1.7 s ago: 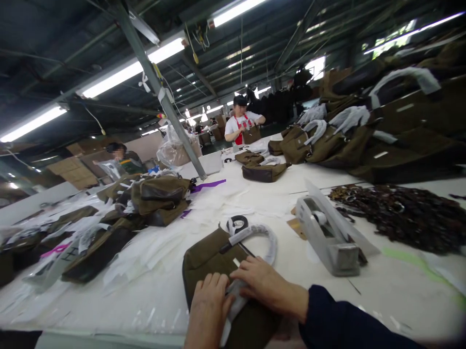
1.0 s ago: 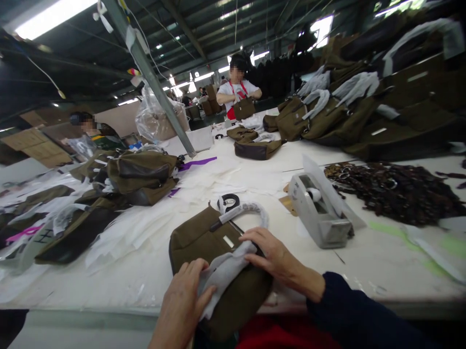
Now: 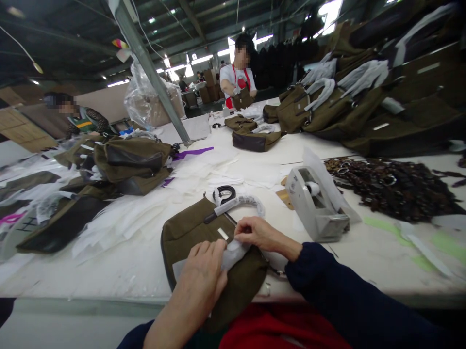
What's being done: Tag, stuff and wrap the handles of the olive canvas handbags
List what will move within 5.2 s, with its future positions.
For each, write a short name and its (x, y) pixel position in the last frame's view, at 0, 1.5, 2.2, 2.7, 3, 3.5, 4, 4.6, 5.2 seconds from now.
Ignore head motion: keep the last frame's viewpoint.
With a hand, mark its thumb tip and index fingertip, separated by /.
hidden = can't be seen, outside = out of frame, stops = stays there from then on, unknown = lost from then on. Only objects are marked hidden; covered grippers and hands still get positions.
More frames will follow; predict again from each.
white handle wrapping sheet: (229, 256) (236, 253) (236, 253) (206, 273) (202, 275) (200, 270) (202, 268) (198, 267) (195, 269)
left hand: (218, 267)/(227, 255) (232, 260)/(234, 262) (231, 260)/(234, 262) (199, 277)/(199, 262) (198, 275)/(201, 258) (205, 302)/(163, 250) (223, 308)/(203, 259) (196, 272)/(194, 258) (201, 272)/(200, 260)
right hand: (237, 239)/(238, 240) (236, 244)/(236, 237) (239, 238)/(241, 240) (218, 271)/(215, 256) (213, 267)/(213, 256) (217, 251)/(219, 250) (218, 249)/(220, 249) (215, 261)/(215, 251) (207, 270)/(210, 257)

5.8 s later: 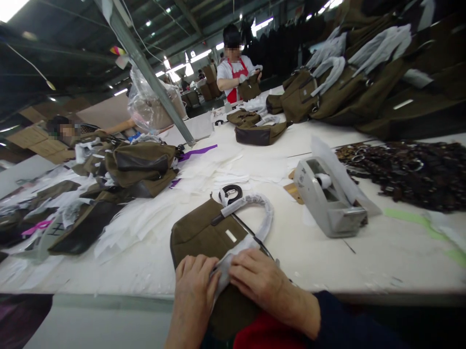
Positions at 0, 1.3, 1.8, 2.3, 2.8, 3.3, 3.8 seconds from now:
olive canvas handbag: (216, 248) (215, 252) (214, 253) (214, 253) (214, 252) (212, 256) (211, 256)
white handle wrapping sheet: (224, 269) (223, 275) (220, 281) (217, 285) (216, 286) (217, 290) (219, 292)
left hand: (217, 270)/(221, 267) (209, 288)/(215, 284) (204, 293)/(209, 294) (206, 287)/(202, 292) (203, 299)/(206, 292) (204, 303)/(209, 300) (221, 300)/(204, 294)
right hand: (234, 278)/(228, 275) (229, 282)/(229, 281) (231, 279)/(232, 276) (231, 275)/(231, 271) (234, 275)/(225, 272) (234, 286)/(232, 286) (235, 286)/(233, 287)

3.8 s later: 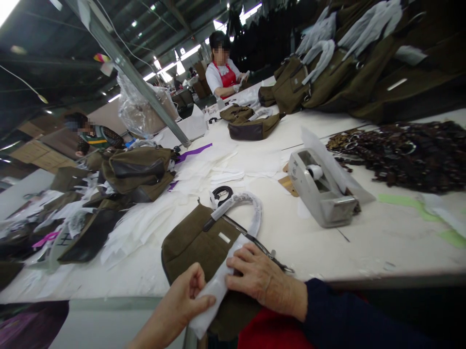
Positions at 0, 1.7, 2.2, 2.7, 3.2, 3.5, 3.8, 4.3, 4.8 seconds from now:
olive canvas handbag: (208, 255) (206, 237) (205, 237) (205, 238) (210, 242) (209, 240) (210, 239) (210, 240) (214, 239)
white handle wrapping sheet: (216, 288) (228, 250) (226, 252) (223, 254) (220, 258) (219, 257) (218, 258) (214, 260) (231, 252)
left hand: (219, 295)/(202, 291) (234, 263)/(222, 251) unknown
right hand: (231, 281)/(230, 282) (382, 199)/(375, 195) (336, 191)/(340, 199) (355, 221)/(362, 229) (245, 259)/(258, 266) (229, 256)/(243, 259) (228, 257)/(239, 250) (233, 254)/(217, 250) (249, 254)/(231, 246)

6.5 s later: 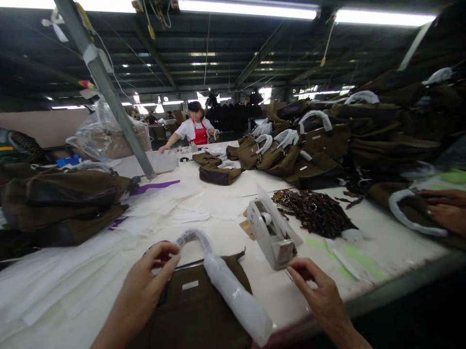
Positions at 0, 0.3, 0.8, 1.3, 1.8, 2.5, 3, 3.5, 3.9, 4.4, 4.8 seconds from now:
olive canvas handbag: (200, 310) (200, 310) (200, 310) (200, 310) (200, 310) (200, 310) (186, 325) (183, 330) (185, 337) (182, 344) (182, 348)
brown cardboard hang tag: (247, 229) (247, 229) (249, 230) (236, 229) (239, 241) (229, 312) (207, 301) (193, 293) (184, 289) (161, 301) (170, 299)
right hand: (291, 267)/(291, 268) (285, 258)/(295, 253) (281, 255)/(290, 243) (289, 252)/(295, 241) (255, 243)/(253, 247) (241, 252)/(231, 261) (185, 263)/(181, 272) (188, 265)/(182, 270) (172, 274)/(169, 282) (164, 287)/(169, 292) (155, 274)/(150, 275)

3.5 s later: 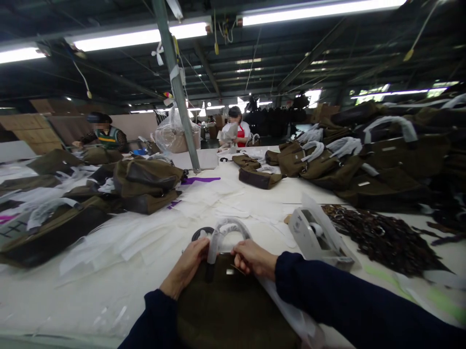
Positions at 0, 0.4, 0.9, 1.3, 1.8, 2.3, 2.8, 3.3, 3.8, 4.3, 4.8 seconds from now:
olive canvas handbag: (226, 308) (227, 315) (225, 319) (225, 321) (225, 318) (235, 312) (236, 314) (223, 317) (226, 320) stops
brown cardboard hang tag: (243, 277) (232, 272) (217, 274) (222, 275) (223, 275) (227, 277) (229, 286) (198, 266) (207, 271) (208, 273) (209, 275)
left hand: (214, 242)/(215, 247) (222, 248)/(224, 248) (212, 245)/(213, 250) (213, 252)/(214, 259) (213, 253)/(216, 259) (230, 291)/(226, 269) (229, 295)/(230, 285) (193, 259)/(191, 265) (207, 283)/(212, 285) (208, 284)/(211, 291) (209, 276)/(206, 279)
right hand: (235, 253)/(231, 256) (221, 256)/(220, 262) (220, 263)/(222, 269) (211, 251)/(208, 251) (210, 249)/(212, 247) (216, 242)/(218, 242) (219, 245)/(221, 245) (218, 242)/(221, 243) (211, 255)/(213, 252) (212, 253)/(214, 250) (212, 251)/(214, 250)

